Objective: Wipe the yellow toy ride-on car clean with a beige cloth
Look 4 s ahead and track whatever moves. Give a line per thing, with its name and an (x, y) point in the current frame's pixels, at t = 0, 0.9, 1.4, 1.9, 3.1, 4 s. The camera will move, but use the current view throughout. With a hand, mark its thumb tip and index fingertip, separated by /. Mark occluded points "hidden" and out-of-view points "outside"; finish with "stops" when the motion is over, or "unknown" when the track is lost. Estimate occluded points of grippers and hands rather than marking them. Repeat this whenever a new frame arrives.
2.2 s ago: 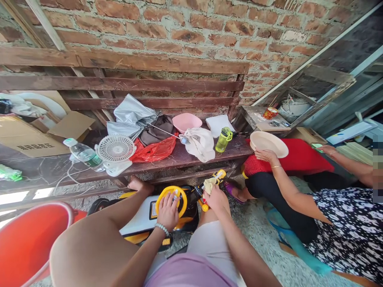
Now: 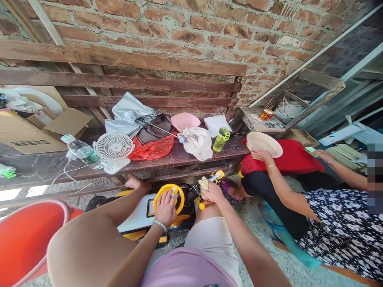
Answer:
beige cloth: (204, 185) (214, 185) (203, 181) (211, 185) (205, 193) (203, 193)
right hand: (202, 188)/(201, 182) (209, 181)/(209, 180) (201, 182)/(202, 184) (210, 187)/(211, 179) (206, 200)/(202, 187) (205, 198)/(202, 184)

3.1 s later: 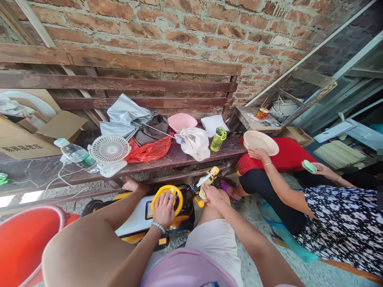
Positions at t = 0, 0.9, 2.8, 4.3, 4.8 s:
beige cloth: (203, 194) (201, 193) hidden (192, 195) (190, 197)

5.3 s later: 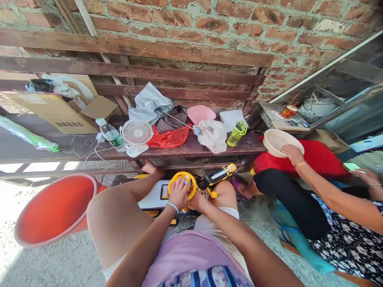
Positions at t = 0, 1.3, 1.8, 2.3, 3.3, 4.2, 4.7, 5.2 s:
beige cloth: (189, 204) (197, 196) (192, 205) (194, 204) (197, 203) (198, 196) (198, 197) (192, 206)
right hand: (190, 202)/(180, 197) (201, 194)/(197, 186) (194, 206)/(192, 195) unknown

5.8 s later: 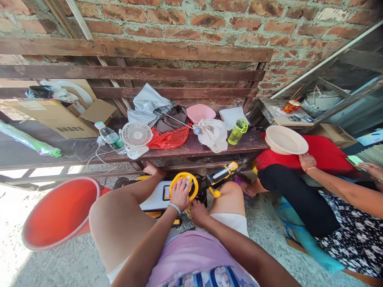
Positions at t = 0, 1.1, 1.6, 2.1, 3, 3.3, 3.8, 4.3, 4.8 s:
beige cloth: (189, 210) hidden (194, 211) (190, 211) (222, 180) (231, 175) (220, 183) (211, 178) (202, 172)

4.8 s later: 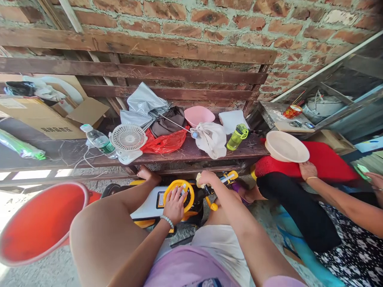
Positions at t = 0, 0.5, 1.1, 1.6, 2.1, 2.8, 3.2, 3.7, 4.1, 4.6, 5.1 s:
beige cloth: (199, 179) (222, 171) (201, 181) (194, 180) (193, 183) (202, 178) (197, 182) (223, 171) (201, 177) (217, 169) (201, 177)
right hand: (199, 186)/(201, 180) (224, 174)/(225, 171) (204, 186)/(204, 183) (195, 183)/(197, 182) (193, 193)/(192, 188) (204, 184)/(203, 179) (197, 188)/(198, 184) (224, 172)/(226, 169) (201, 181)/(202, 180) (220, 172)/(222, 169) (205, 181)/(205, 178)

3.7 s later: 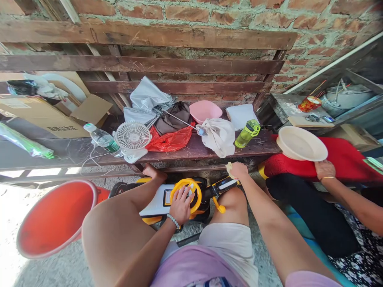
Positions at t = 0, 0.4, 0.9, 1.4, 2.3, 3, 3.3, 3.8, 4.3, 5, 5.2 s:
beige cloth: (230, 169) (207, 175) (224, 168) (208, 176) (205, 179) (199, 182) (225, 168) (211, 175) (253, 170) (233, 184) (233, 182)
right hand: (232, 170)/(233, 168) (207, 180)/(208, 179) (228, 171)/(229, 167) (212, 180)/(211, 177) (210, 184)/(209, 180) (200, 190)/(199, 185) (227, 172)/(226, 169) (212, 180)/(211, 178) (244, 172)/(248, 168) (231, 181)/(232, 179) (232, 180)/(233, 176)

